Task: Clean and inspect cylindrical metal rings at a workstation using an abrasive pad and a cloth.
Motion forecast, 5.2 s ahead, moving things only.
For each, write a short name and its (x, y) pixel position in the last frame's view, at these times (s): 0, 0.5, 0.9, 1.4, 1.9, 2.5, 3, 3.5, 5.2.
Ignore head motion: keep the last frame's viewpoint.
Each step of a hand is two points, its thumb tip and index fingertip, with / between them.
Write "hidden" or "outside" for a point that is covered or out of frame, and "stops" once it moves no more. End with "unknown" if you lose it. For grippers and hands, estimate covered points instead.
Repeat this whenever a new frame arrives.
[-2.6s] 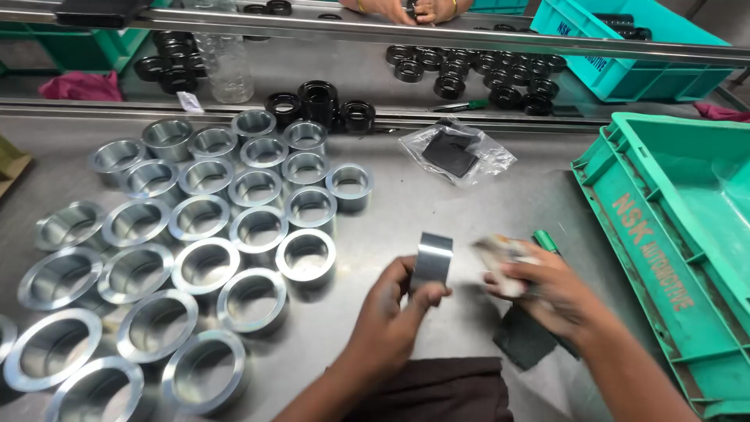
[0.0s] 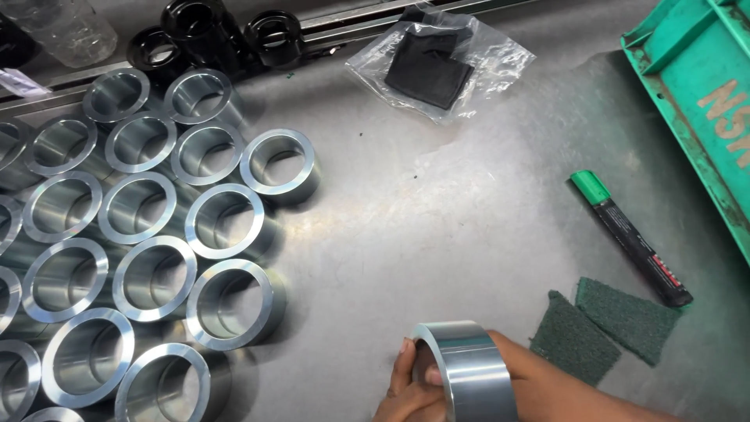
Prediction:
silver metal ring: (464, 373) (438, 371) (417, 370) (388, 368) (423, 411) outside (448, 256) (495, 168) (495, 168)
silver metal ring: (233, 305) (233, 305) (233, 305) (233, 305) (233, 305) (233, 305) (222, 282) (380, 278) (449, 371)
white and orange cloth: hidden (434, 299) (430, 287) (413, 358) (417, 320) outside outside outside hidden
right hand: (460, 367)/(440, 342) (454, 357)/(437, 312) (439, 359)/(421, 309) outside/(415, 374) (439, 411)/(416, 359) outside/(417, 374) (453, 334)/(465, 302) (476, 278)/(462, 232) (440, 369)/(409, 360)

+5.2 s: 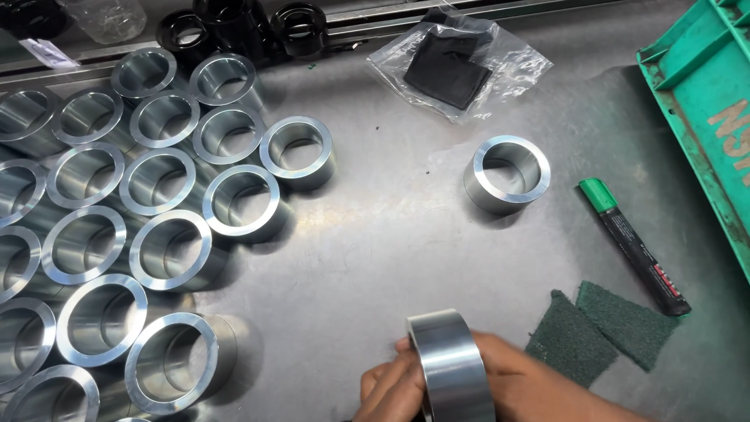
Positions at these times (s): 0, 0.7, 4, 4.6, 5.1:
silver metal ring: (451, 366) (429, 344) hidden hidden hidden
silver metal ring: (298, 151) (298, 151) (298, 151) (427, 252) (462, 383)
right hand: (448, 359)/(417, 350) (449, 330)/(410, 330) unknown

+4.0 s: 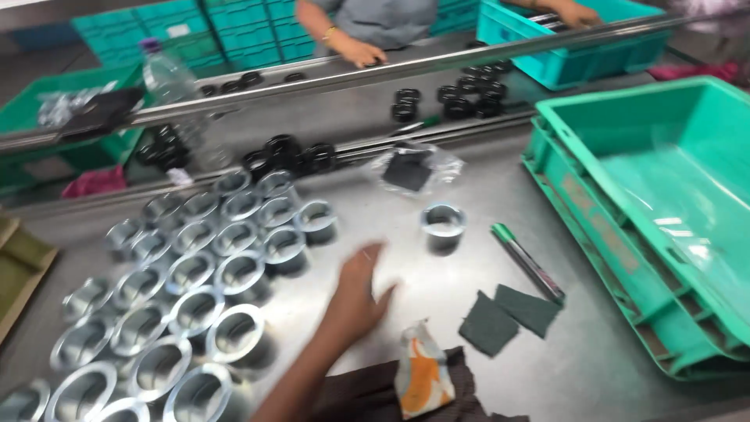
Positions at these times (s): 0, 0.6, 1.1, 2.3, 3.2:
silver metal ring: (315, 220) (399, 265) (422, 355) (427, 368) (416, 314)
left hand: (393, 290)/(382, 246) (369, 269)/(372, 266) (394, 334)/(396, 331) (393, 352)/(401, 360) (410, 353)/(399, 322)

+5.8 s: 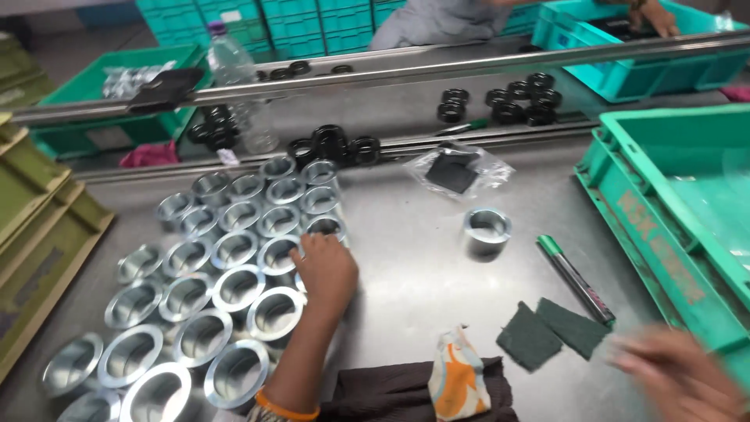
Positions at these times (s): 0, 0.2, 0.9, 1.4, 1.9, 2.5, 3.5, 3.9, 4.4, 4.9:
silver metal ring: hidden (312, 284) (312, 284) (312, 284) (312, 284) (312, 284) (312, 284) (312, 284) (336, 272) (426, 318)
silver metal ring: (325, 231) (336, 237) (436, 307) (424, 314) (430, 315) (403, 290) (371, 306) (410, 305) (467, 262) (469, 259)
left hand: (346, 250)/(332, 237) (350, 255)/(348, 248) (438, 336)/(441, 338) (425, 328)/(432, 334) (433, 337)/(433, 339) (372, 286)/(399, 291) (352, 283)/(352, 249) (401, 316)/(383, 278) (356, 293)/(347, 283) (428, 338)/(434, 329)
right hand: (537, 392)/(529, 383) (428, 300)/(422, 295) (427, 295)/(423, 273) (429, 317)/(418, 312) (421, 307)/(420, 285) (421, 300)/(410, 308) (405, 347)/(387, 344) (400, 328)/(407, 316) (448, 273)/(455, 263) (427, 304)/(417, 281)

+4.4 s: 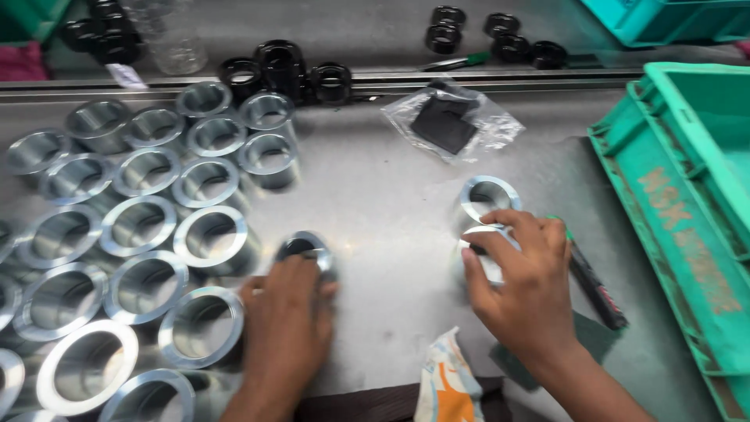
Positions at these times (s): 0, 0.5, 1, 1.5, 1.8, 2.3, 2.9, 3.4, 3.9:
silver metal ring: (305, 258) (433, 329) (428, 339) (432, 333) (428, 323) (380, 311) (385, 338) (394, 310) (437, 252)
left hand: (334, 290)/(321, 273) (441, 370)/(439, 341) (424, 358)/(426, 351) (446, 375)/(437, 345) (446, 361)/(436, 334) (318, 285)/(372, 275) (349, 292)/(364, 268) (424, 364)/(387, 248) (264, 261)/(229, 240)
right hand: (460, 266)/(468, 252) (431, 309)/(417, 274) (425, 328)/(412, 308) (422, 324)/(412, 288) (423, 311)/(410, 280) (390, 353)/(390, 294) (452, 374)/(402, 366) (405, 303)/(404, 242) (459, 248)/(458, 200)

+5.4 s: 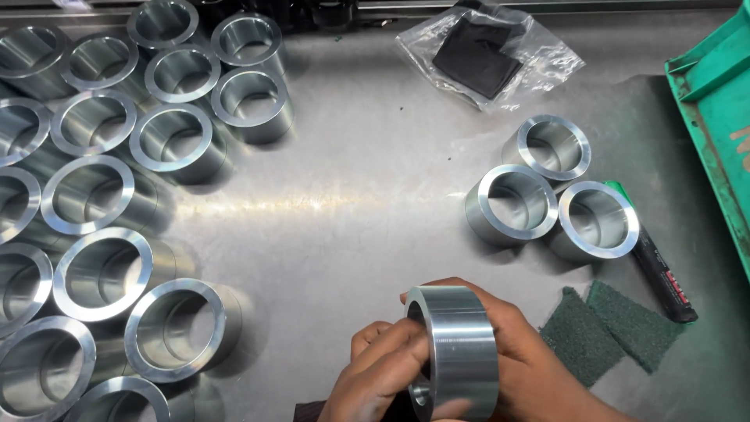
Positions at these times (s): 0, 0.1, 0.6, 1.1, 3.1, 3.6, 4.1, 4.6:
silver metal ring: (454, 349) (450, 347) (438, 338) (459, 343) hidden hidden hidden hidden
silver metal ring: (179, 331) (179, 331) (179, 331) (179, 331) (179, 331) (179, 331) (258, 300) (424, 335)
left hand: (472, 401)/(459, 337) (472, 398)/(456, 327) (449, 389)/(453, 325) (488, 417)/(474, 342) unknown
right hand: (441, 340)/(410, 309) (441, 338)/(412, 306) (444, 325)/(413, 312) (490, 319)/(436, 262) outside unknown

